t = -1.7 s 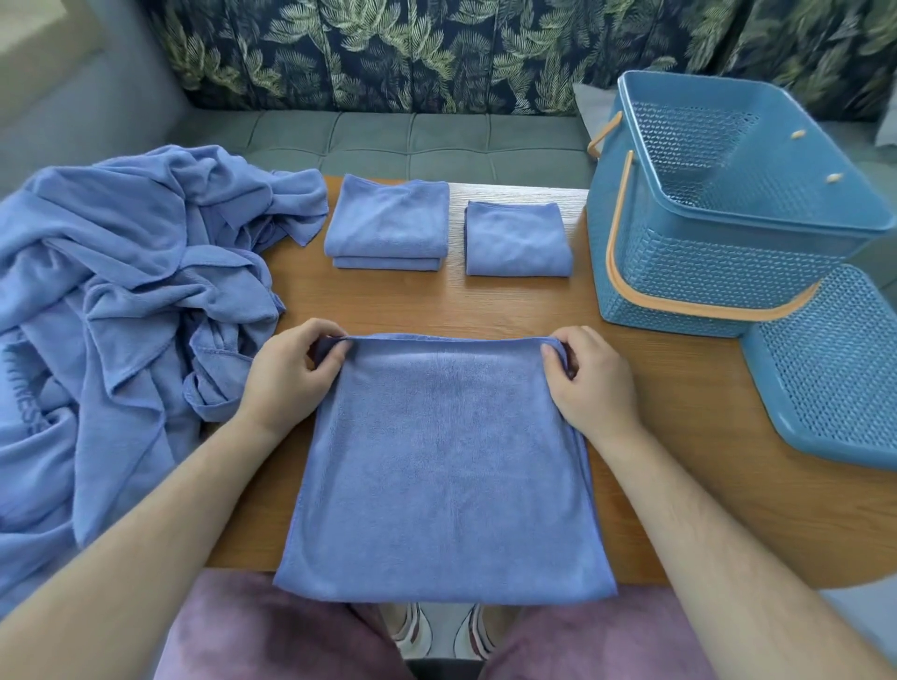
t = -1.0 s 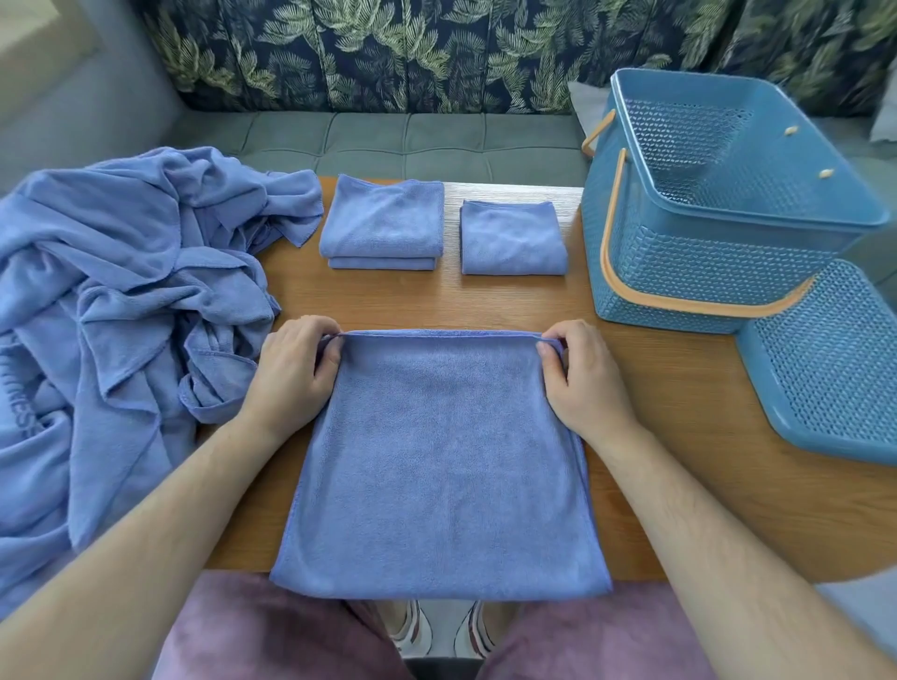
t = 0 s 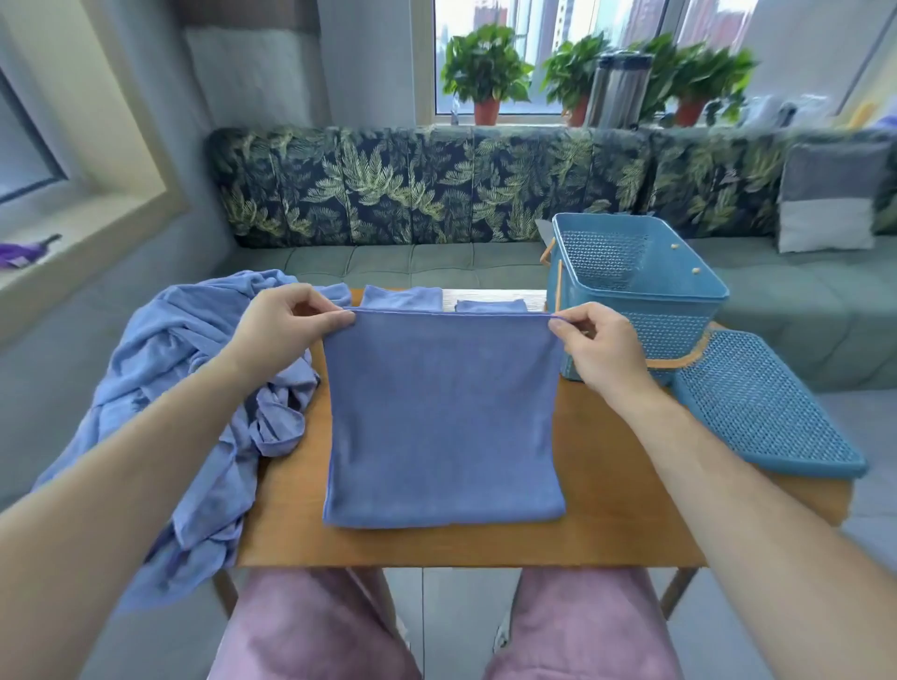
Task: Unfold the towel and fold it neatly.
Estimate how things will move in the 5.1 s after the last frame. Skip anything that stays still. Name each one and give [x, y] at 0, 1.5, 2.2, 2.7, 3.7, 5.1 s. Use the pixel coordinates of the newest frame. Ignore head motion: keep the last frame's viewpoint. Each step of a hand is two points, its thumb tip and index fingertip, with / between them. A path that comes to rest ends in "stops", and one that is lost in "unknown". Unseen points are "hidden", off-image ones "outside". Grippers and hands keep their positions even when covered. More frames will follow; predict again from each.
blue microfiber towel: [443, 418] [436, 436] [440, 461] [443, 452] [456, 444] [443, 491]
left hand: [352, 319]/[336, 322] [336, 455]/[339, 457] [353, 406]/[350, 410] [408, 413]/[403, 390] [391, 437]/[403, 410] [406, 509]/[406, 507]
right hand: [554, 322]/[553, 322] [546, 460]/[540, 459] [534, 411]/[536, 415] [489, 412]/[492, 396] [413, 460]/[428, 444] [488, 513]/[485, 485]

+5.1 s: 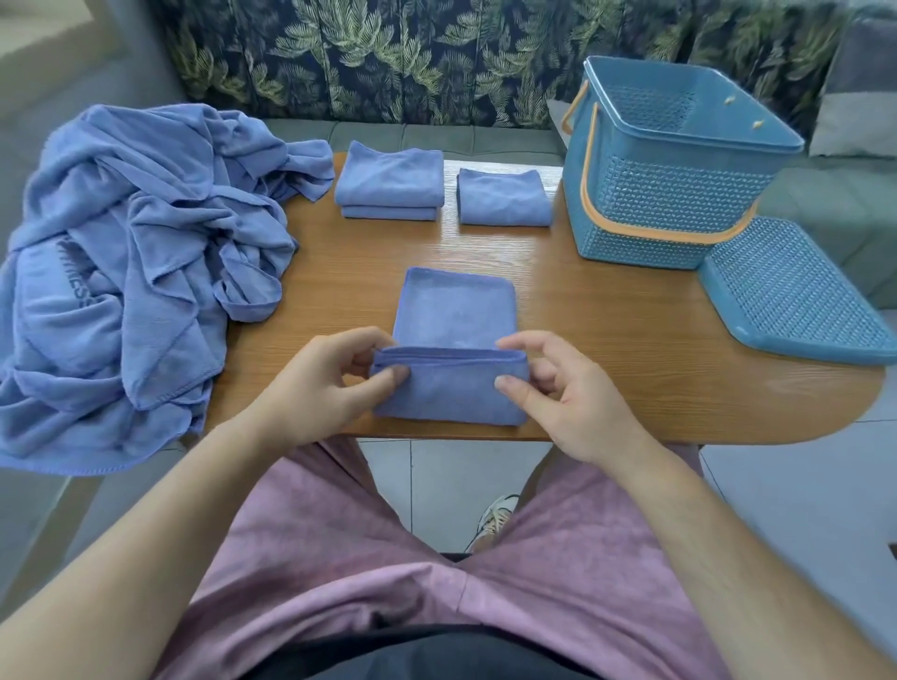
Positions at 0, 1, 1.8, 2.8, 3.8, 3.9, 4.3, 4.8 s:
blue microfiber towel: [453, 346] [456, 331] [460, 314] [507, 180] stops
blue microfiber towel: [217, 252] [217, 252] [217, 252] [217, 252] [217, 252] [217, 252] [217, 252] [253, 264]
left hand: [405, 372]/[405, 372] [421, 326]/[422, 305] [446, 322]/[435, 291] [489, 208]/[483, 185] [444, 207]/[443, 180] [420, 211]/[416, 186] [244, 234]/[235, 204] [205, 238]/[201, 182]
right hand: [500, 381]/[499, 349] [490, 327]/[489, 298] [482, 327]/[495, 277] [523, 206]/[526, 185] [460, 201]/[455, 179] [437, 208]/[433, 181] [260, 226]/[256, 199] [254, 239]/[253, 243]

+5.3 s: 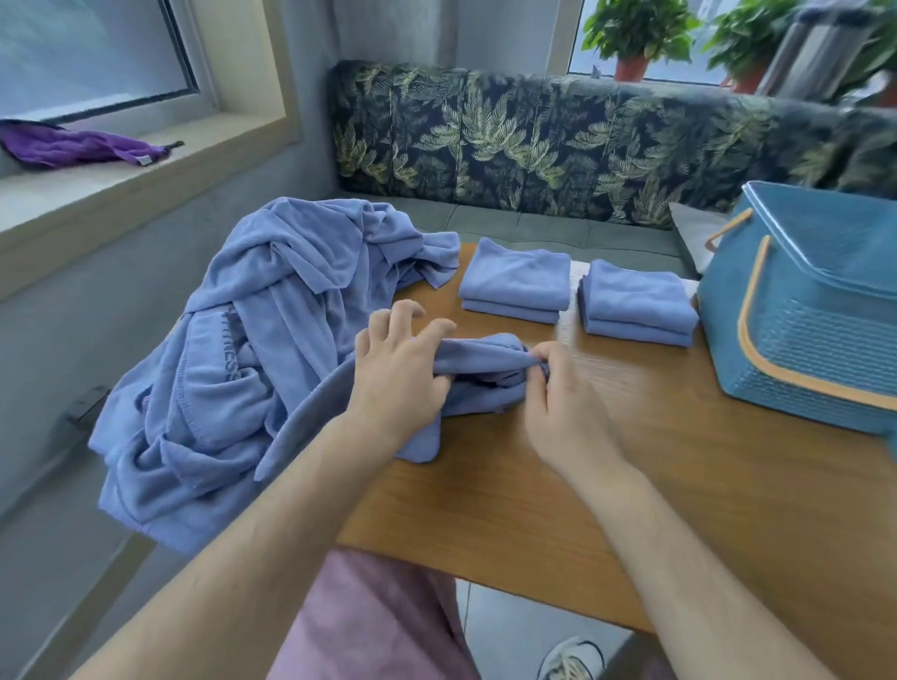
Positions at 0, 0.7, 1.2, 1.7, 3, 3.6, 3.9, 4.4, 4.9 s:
blue microfiber towel: [455, 381] [512, 462] [529, 469] [528, 474] [539, 458] [535, 486] [532, 486] [593, 362] [575, 316]
left hand: [435, 370]/[446, 337] [570, 395]/[558, 369] [553, 355]/[548, 362] [544, 421]/[500, 428] [530, 356]/[507, 378] [513, 423]/[484, 428] [525, 402]/[505, 409] [451, 184]/[452, 180] [446, 154]/[465, 138]
right hand: [533, 366]/[525, 362] [607, 452]/[610, 478] [629, 408]/[647, 401] [614, 456]/[603, 463] [751, 386]/[724, 374] [681, 497]/[693, 483] [680, 505]/[677, 471] [850, 225]/[850, 231] [825, 239]/[850, 205]

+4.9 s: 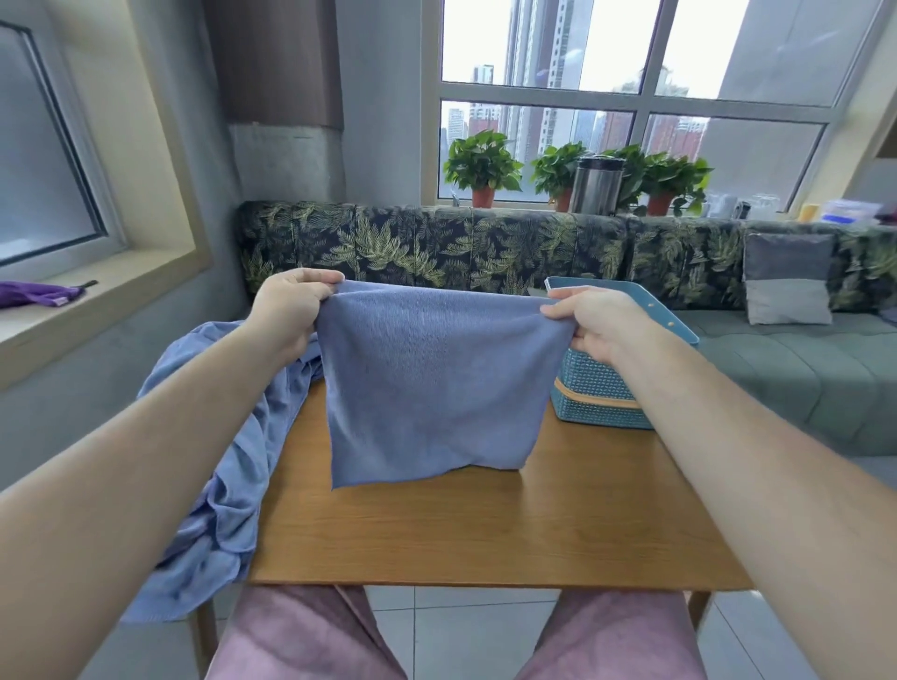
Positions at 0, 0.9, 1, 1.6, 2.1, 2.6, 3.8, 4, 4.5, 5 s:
blue microfiber towel: [439, 379] [444, 382] [438, 399] [429, 302] [436, 445] [437, 447] [450, 502] [449, 481] [444, 475] [442, 483]
left hand: [332, 290]/[342, 282] [331, 275]/[330, 248] [335, 289]/[336, 267] [322, 255]/[322, 250] [368, 488]/[355, 494] [375, 495]/[386, 472] [409, 409]/[409, 396] [409, 409]/[411, 404] [402, 403]/[400, 399] [386, 410]/[381, 397]
right hand: [540, 316]/[545, 299] [586, 283]/[584, 253] [569, 301]/[566, 266] [541, 256]/[524, 251] [522, 490]/[524, 500] [501, 490]/[504, 490] [494, 410]/[495, 407] [499, 401]/[499, 398] [498, 417]/[503, 410] [506, 412]/[508, 413]

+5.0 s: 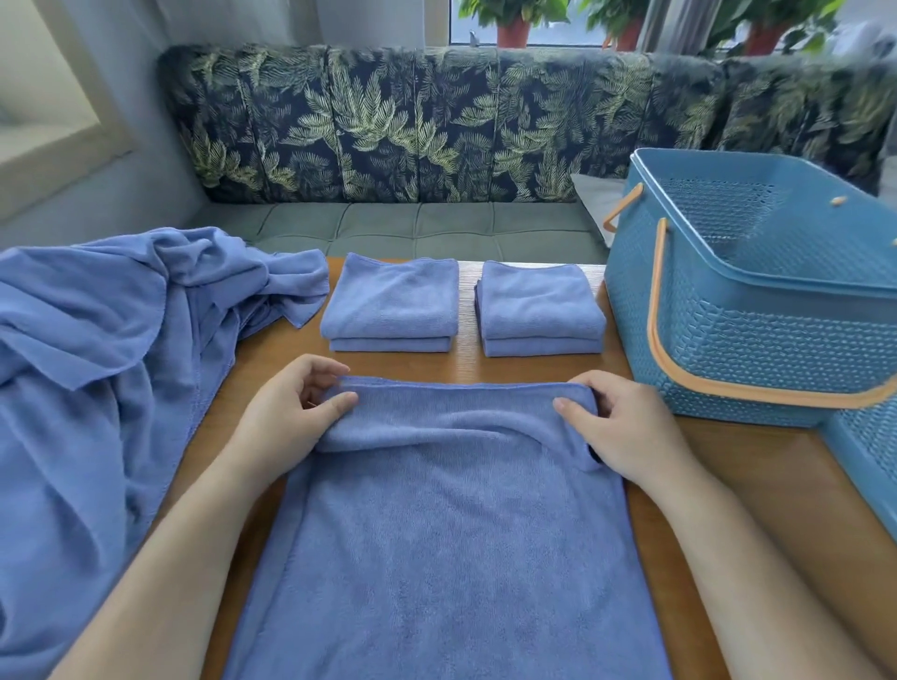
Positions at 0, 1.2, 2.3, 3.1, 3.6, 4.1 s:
blue microfiber towel: [451, 530] [449, 507] [449, 494] [467, 546] [442, 382] [461, 512]
left hand: [357, 398]/[348, 376] [340, 380]/[338, 381] [266, 323]/[273, 339] unknown
right hand: [560, 401]/[565, 405] [565, 397]/[565, 391] [615, 344]/[610, 334] unknown

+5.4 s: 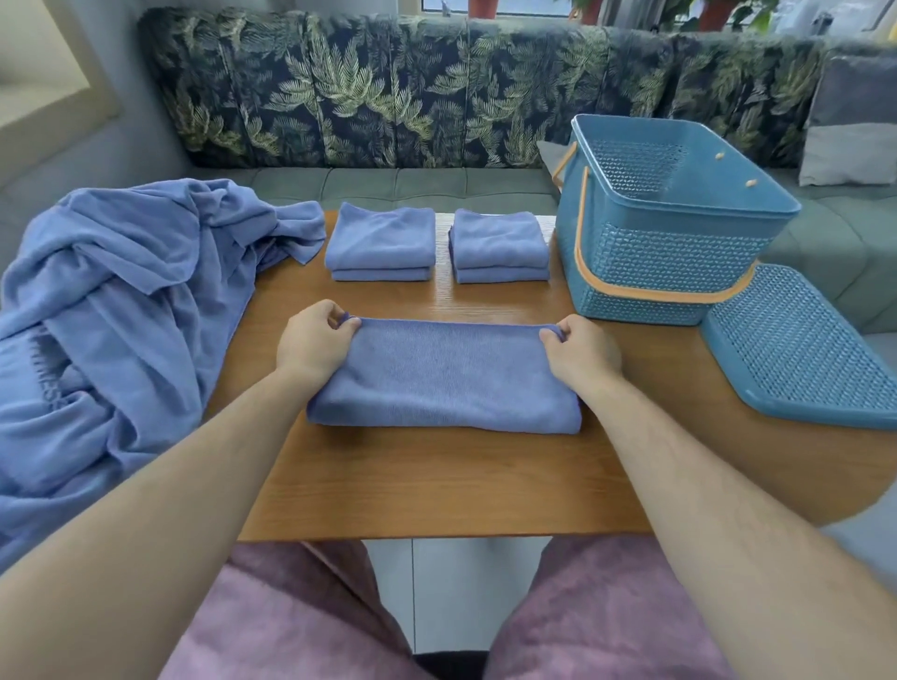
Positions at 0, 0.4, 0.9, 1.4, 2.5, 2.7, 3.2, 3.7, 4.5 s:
blue microfiber towel: [446, 374] [448, 373] [447, 376] [452, 368] [456, 461] [461, 465] [454, 411] [455, 412] [402, 283]
left hand: [355, 314]/[346, 324] [447, 348]/[450, 331] [396, 361]/[379, 325] [399, 365]/[383, 329] [391, 546]/[418, 534] [399, 470]/[382, 440] [441, 398]/[426, 369] [442, 398]/[435, 353] [365, 285]/[365, 247]
right hand: [548, 328]/[558, 346] [466, 347]/[467, 320] [509, 367]/[528, 337] [403, 400]/[420, 403] [533, 551]/[508, 509] [538, 467]/[556, 439] [500, 390]/[487, 363] [486, 403]/[487, 361] [447, 284]/[441, 238]

